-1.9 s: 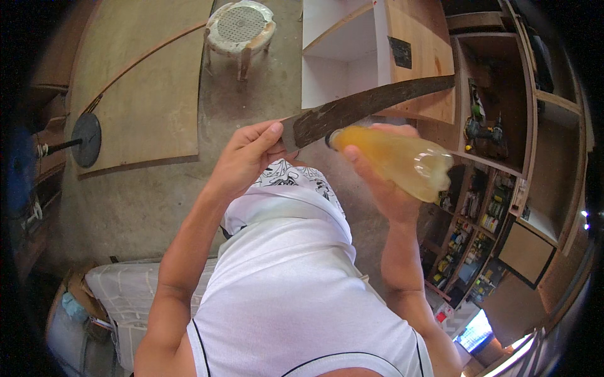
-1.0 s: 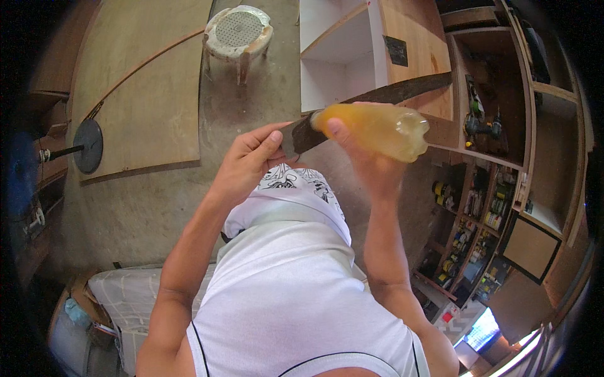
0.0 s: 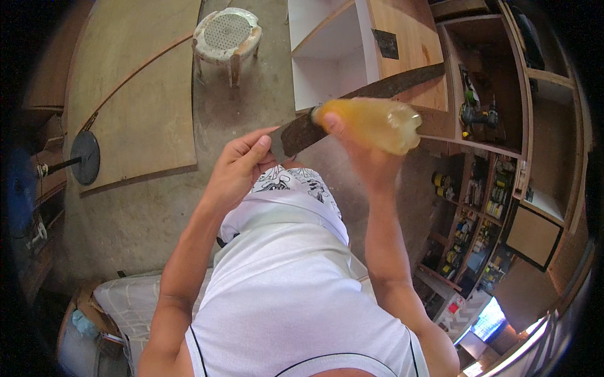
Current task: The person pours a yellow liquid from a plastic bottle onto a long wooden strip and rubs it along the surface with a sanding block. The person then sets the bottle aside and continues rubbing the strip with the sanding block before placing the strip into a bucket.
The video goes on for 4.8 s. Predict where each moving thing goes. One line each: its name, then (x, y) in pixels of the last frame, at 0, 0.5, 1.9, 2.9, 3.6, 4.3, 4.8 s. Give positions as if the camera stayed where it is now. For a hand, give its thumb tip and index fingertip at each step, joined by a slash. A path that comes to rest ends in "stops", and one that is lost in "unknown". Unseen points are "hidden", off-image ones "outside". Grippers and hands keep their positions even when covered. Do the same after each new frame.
plastic bottle of yellow liquid: (370, 123) (391, 103) (344, 126) (393, 122) (409, 127) (355, 147) (355, 166)
long dark wooden strip: (363, 93) (334, 108) (359, 90) (369, 87) (370, 87) (359, 100) (358, 107)
left hand: (265, 136)/(285, 129) (263, 132)/(281, 126) (234, 123)/(283, 128) (284, 146)/(291, 128) (287, 149)/(294, 132) (250, 139)/(290, 133) (225, 136)/(293, 137)
right hand: (323, 123)/(344, 110) (353, 88)/(369, 88) (291, 130)/(316, 108) (343, 104)/(373, 94) (369, 105)/(396, 99) (307, 150)/(329, 121) (306, 163)/(326, 132)

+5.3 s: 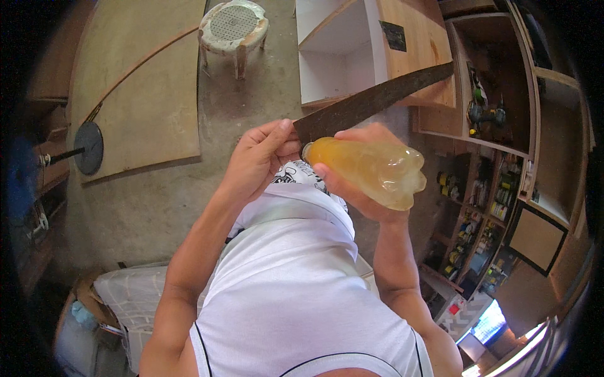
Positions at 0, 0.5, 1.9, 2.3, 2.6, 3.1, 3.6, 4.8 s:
plastic bottle of yellow liquid: (368, 168) (404, 167) (374, 170) (402, 152) (470, 167) (475, 157) (505, 134) (560, 136)
long dark wooden strip: (368, 101) (373, 100) (373, 96) (372, 90) (363, 80) (371, 74) (369, 58) (351, 58)
left hand: (281, 123)/(304, 129) (294, 121)/(310, 127) (284, 118)/(298, 120) (285, 105)/(299, 106) (268, 94)/(281, 96) (255, 91)/(263, 92) (208, 75)/(213, 80) (194, 70)/(202, 73)
right hand: (317, 168)/(336, 139) (344, 158)/(368, 133) (330, 165)/(354, 140) (361, 157)/(377, 139) (485, 170)/(465, 151) (484, 163)/(468, 148) (502, 136)/(495, 128) (553, 142)/(553, 121)

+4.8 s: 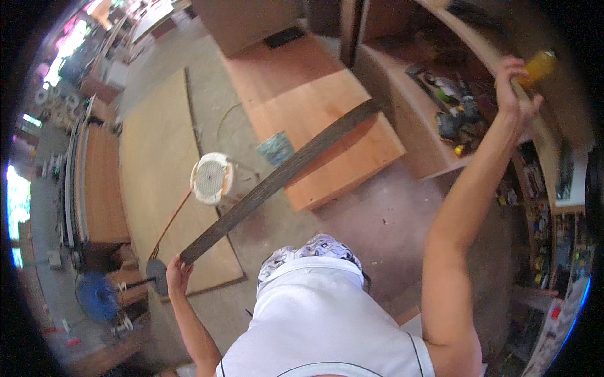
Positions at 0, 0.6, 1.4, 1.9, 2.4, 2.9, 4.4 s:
long dark wooden strip: (274, 182) (281, 195) (284, 197) (284, 194) (280, 195) (278, 193) (273, 193)
flat dark sanding block: (276, 148) (287, 147) (298, 144) (290, 143) (280, 145) (273, 140) (316, 135)
left hand: (176, 255)/(182, 253) (192, 258)/(198, 257) (196, 256)/(201, 257) (184, 263)/(190, 263) (178, 272)/(183, 271) (173, 272)/(178, 271) (161, 270)/(166, 268)
right hand: (536, 89)/(512, 54) (285, 146)/(298, 135) (294, 145)/(307, 131) (285, 144)/(297, 124) (282, 151)/(281, 124) (271, 145)/(284, 127) (320, 142)/(321, 138)

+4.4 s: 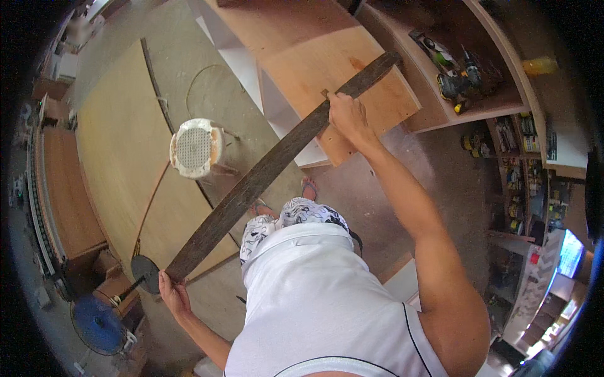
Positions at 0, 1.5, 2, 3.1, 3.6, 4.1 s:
long dark wooden strip: (276, 160) (283, 146) (261, 146) (288, 166) (291, 164) (295, 151)
flat dark sanding block: (327, 96) (317, 90) (277, 95) (283, 166) (324, 147) (304, 85)
left hand: (161, 273)/(167, 269) (236, 165)/(261, 178) (214, 192)/(242, 189) (263, 191)/(288, 198) (268, 184)/(292, 194) (268, 196)/(290, 200)
right hand: (335, 104)/(334, 99) (321, 94)/(319, 89) (281, 97)/(276, 92) (293, 172)/(287, 166) (324, 150)/(327, 140) (311, 89)/(306, 83)

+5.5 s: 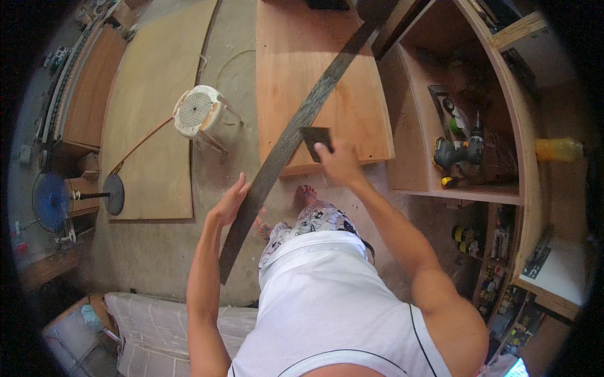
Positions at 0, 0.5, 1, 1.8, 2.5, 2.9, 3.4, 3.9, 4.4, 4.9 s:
long dark wooden strip: (296, 130) (294, 150) (286, 153) (288, 158) (296, 140) (301, 139) (299, 144) (295, 151) (295, 152) (309, 127)
flat dark sanding block: (317, 142) (301, 187) (308, 155) (288, 146) (305, 126) (286, 160) (300, 136) (303, 134) (302, 141) (314, 116)
left hand: (241, 172)/(264, 189) (257, 153)/(284, 180) (234, 202)/(260, 210) (249, 213)/(261, 203) (261, 181)/(275, 177) (269, 175)/(285, 178) (259, 173)/(285, 183) (237, 221)/(259, 219) (235, 219)/(258, 213) (259, 191)/(273, 184)
right hand: (318, 148)/(316, 144) (306, 181)/(296, 177) (318, 154)/(306, 145) (297, 155)/(292, 145) (313, 132)/(311, 125) (295, 169)/(291, 159) (307, 139)/(302, 133) (309, 137)/(306, 130) (308, 143)/(302, 134) (321, 118)/(316, 110)

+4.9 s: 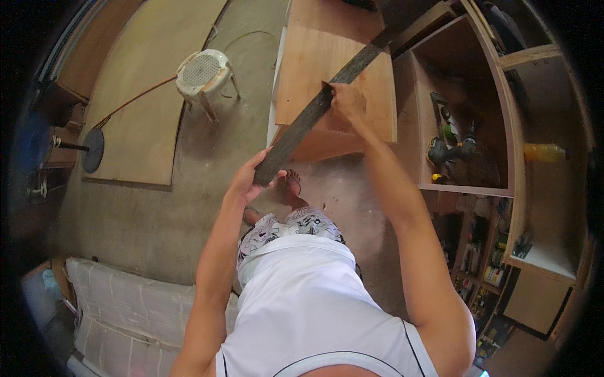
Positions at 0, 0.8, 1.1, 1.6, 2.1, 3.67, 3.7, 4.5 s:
long dark wooden strip: (324, 97) (323, 101) (323, 100) (337, 99) (334, 98) (325, 104) (325, 105) (346, 112)
flat dark sanding block: (327, 90) (287, 132) (291, 137) (312, 122) (315, 115) (289, 134) (289, 135) (306, 148)
left hand: (261, 150)/(275, 148) (266, 149)/(279, 146) (261, 146)/(280, 145) (273, 125)/(298, 133) (268, 122)/(298, 132) (257, 145)/(284, 135) (260, 146)/(285, 135) (315, 122)/(337, 132)
right hand: (335, 94)/(330, 87) (294, 147)/(292, 132) (298, 143)/(297, 135) (317, 127)/(315, 120) (321, 121)/(316, 112) (297, 141)/(296, 138) (297, 141)/(296, 138) (324, 162)/(315, 149)

